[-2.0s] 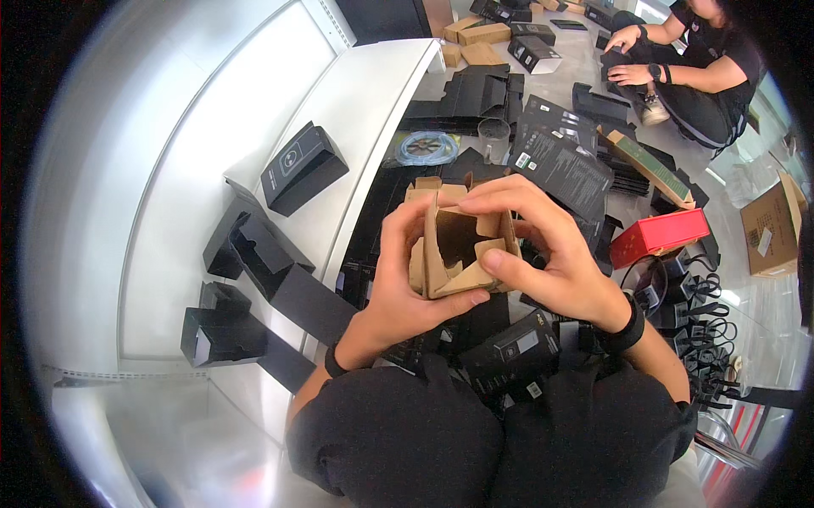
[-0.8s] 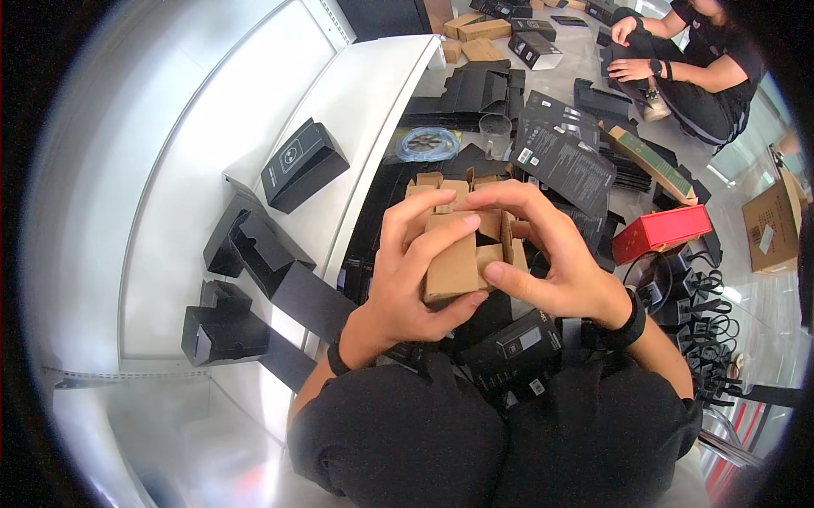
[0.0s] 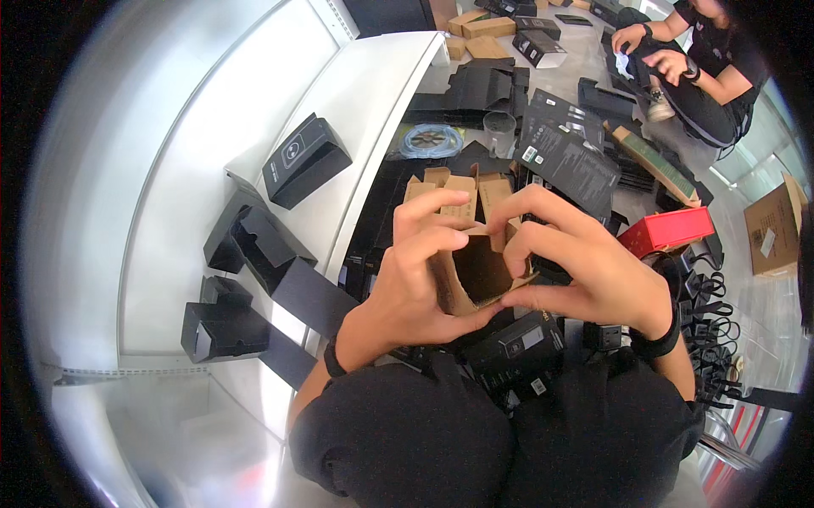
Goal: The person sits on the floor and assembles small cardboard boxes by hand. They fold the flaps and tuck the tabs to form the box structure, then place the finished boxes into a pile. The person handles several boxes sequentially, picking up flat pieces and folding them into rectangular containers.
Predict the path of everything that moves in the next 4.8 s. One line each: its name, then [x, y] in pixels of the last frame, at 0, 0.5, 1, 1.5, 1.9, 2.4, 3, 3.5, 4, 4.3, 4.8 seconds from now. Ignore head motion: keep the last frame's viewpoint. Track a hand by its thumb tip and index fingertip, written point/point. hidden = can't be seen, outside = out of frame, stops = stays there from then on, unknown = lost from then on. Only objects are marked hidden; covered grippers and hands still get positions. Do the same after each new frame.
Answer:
left hand: [493, 295]/[462, 226] [492, 286]/[483, 218] [492, 285]/[483, 223] [493, 288]/[481, 251] [498, 296]/[493, 251] [492, 288]/[482, 237] [489, 290]/[488, 265] [491, 296]/[470, 254] [497, 293]/[485, 267] [494, 301]/[485, 278] [487, 294]/[482, 261]
right hand: [517, 300]/[530, 269] [513, 298]/[527, 275] [515, 290]/[525, 265] [515, 282]/[531, 257] [502, 274]/[498, 231] [498, 244]/[473, 210] [487, 259]/[464, 221] [485, 262]/[467, 219] [488, 265]/[470, 218] [490, 268]/[472, 226] [489, 273]/[478, 228]

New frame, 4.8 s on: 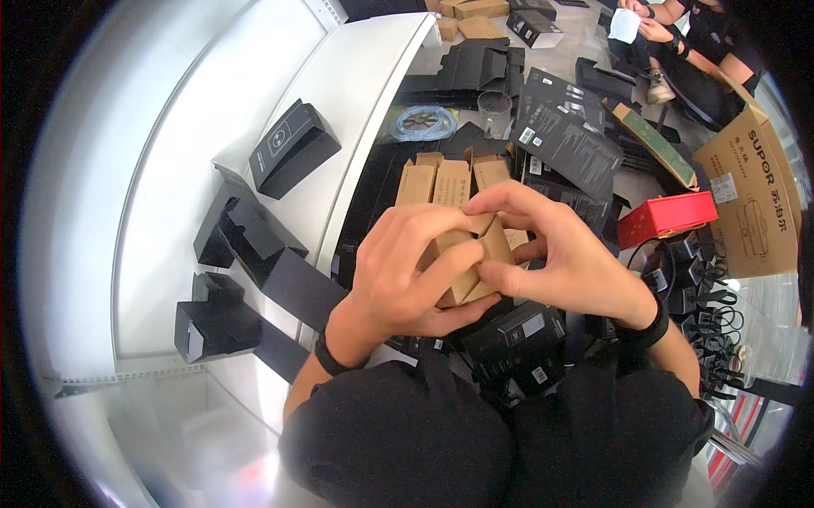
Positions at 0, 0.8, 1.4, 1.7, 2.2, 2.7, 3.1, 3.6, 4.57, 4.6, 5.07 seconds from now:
long brown cardboard box: [471, 257] [468, 255] [469, 255] [465, 255] [463, 254] [464, 259] [464, 257] [452, 254] [450, 258] [449, 258] [467, 270]
left hand: [484, 285]/[477, 250] [477, 279]/[472, 227] [479, 281]/[472, 231] [479, 277]/[469, 226] [475, 276]/[471, 228] [480, 281]/[471, 229] [481, 280]/[470, 229] [474, 272]/[471, 221] [477, 275]/[472, 231] [478, 275]/[473, 233] [488, 295]/[489, 250]
right hand: [485, 264]/[472, 213] [494, 246]/[473, 208] [490, 243]/[474, 209] [489, 237]/[464, 206] [487, 235]/[465, 207] [487, 240]/[467, 209] [484, 262]/[465, 212] [486, 269]/[466, 225] [491, 261]/[470, 217] [489, 259]/[470, 217] [494, 257]/[485, 229]

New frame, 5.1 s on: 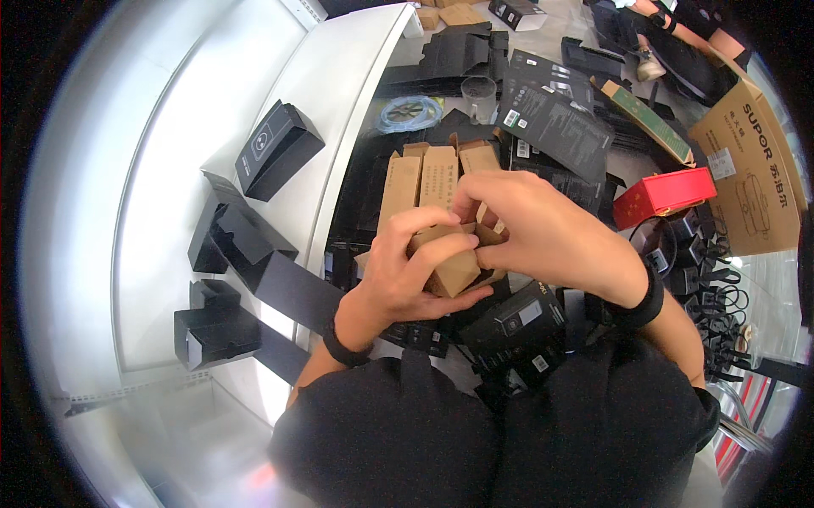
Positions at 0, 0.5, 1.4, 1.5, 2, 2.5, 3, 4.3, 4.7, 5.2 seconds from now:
long brown cardboard box: [452, 260] [450, 246] [445, 239] [446, 240] [438, 239] [429, 240] [432, 242] [424, 236] [380, 234] [389, 170]
left hand: [477, 284]/[471, 239] [477, 276]/[460, 211] [464, 252]/[446, 223] [459, 248]/[444, 219] [439, 241]/[436, 214] [435, 243]/[419, 207] [438, 249]/[426, 213] [451, 257]/[416, 198] [429, 281]/[368, 163] [290, 189]/[270, 146]
right hand: [478, 245]/[467, 217] [485, 212]/[476, 205] [484, 245]/[457, 199] [490, 237]/[457, 198] [479, 236]/[445, 201] [448, 235]/[423, 204] [437, 245]/[432, 206] [448, 279]/[423, 193] [424, 284]/[385, 153] [481, 187]/[478, 116]

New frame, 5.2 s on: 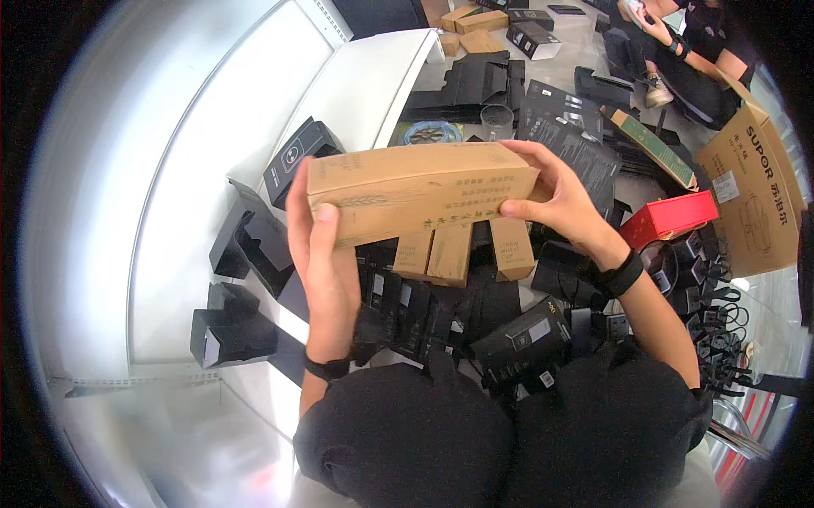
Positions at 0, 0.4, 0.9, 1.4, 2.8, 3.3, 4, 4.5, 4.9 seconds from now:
long brown cardboard box: [420, 190] [469, 226] [453, 203] [453, 161] stops
long brown cardboard box with green side: [653, 149] [653, 149] [653, 149] [638, 140] [443, 186] [442, 187] [475, 224] [485, 244] [486, 240]
left hand: [333, 200]/[311, 159] [410, 301]/[402, 239] [421, 255]/[391, 213] [419, 248]/[409, 208] [390, 155]/[454, 145] [422, 161]/[448, 158] [488, 266]/[501, 170] [494, 307]/[456, 181] [497, 304]/[453, 175]
right hand: [501, 210]/[499, 145] [498, 218]/[482, 151] [641, 135]/[642, 114] [653, 180]/[662, 151] [494, 186]/[466, 199] [482, 273]/[467, 195] [509, 230]/[498, 189] [515, 281]/[499, 185] [522, 285]/[517, 194]

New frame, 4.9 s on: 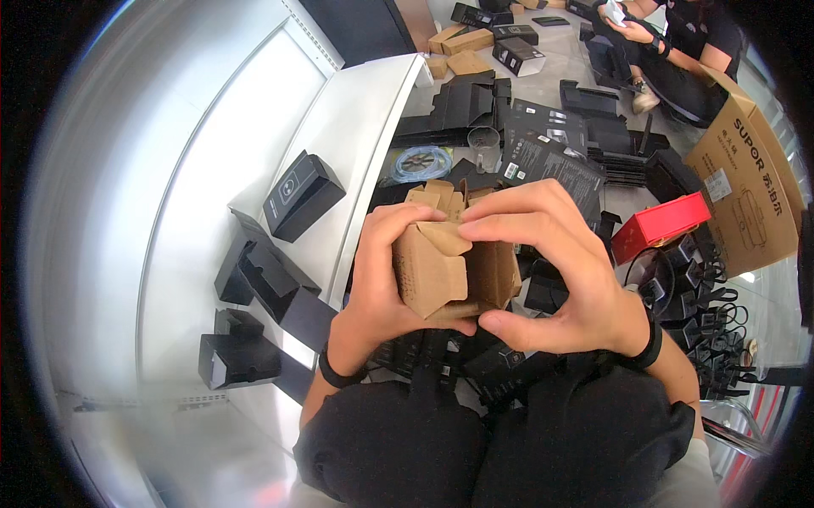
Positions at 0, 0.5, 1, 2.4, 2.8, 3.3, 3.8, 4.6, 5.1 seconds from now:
long brown cardboard box with green side: [454, 269] [451, 274] [456, 273] [453, 271] [453, 270] [449, 272] [448, 270] [443, 256] [431, 248]
left hand: [478, 325]/[426, 210] [481, 328]/[428, 212] [478, 311]/[455, 224] [482, 309]/[449, 246] [480, 308]/[458, 241] [477, 308]/[440, 237] [477, 315]/[429, 235] [467, 287]/[430, 227] [445, 273]/[414, 218]
right hand: [491, 309]/[475, 228] [480, 325]/[469, 230] [494, 307]/[470, 239] [487, 297]/[462, 255] [486, 295]/[466, 247] [476, 318]/[462, 226] [477, 282]/[446, 222] [492, 309]/[498, 288] [485, 297]/[484, 277]

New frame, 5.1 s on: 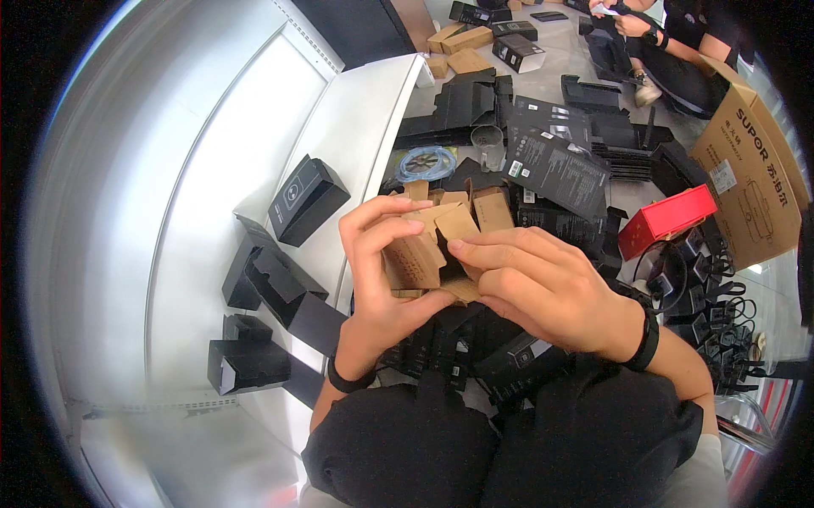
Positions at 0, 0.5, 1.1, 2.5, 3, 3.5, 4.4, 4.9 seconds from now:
long brown cardboard box with green side: [435, 251] [425, 249] [432, 250] [451, 282] [473, 296] [471, 300] [474, 292] [481, 282]
left hand: [451, 275]/[417, 222] [434, 268]/[400, 217] [458, 275]/[412, 221] [487, 355]/[453, 266] [475, 333]/[465, 295] [481, 344]/[457, 301] [473, 331]/[468, 307] [483, 327]/[472, 290]
right hand: [490, 299]/[489, 279] [475, 300]/[476, 279] [471, 280]/[473, 242] [452, 310]/[470, 221] [466, 337]/[476, 246] [458, 342]/[479, 262] [459, 332]/[488, 258] [467, 324]/[513, 243]

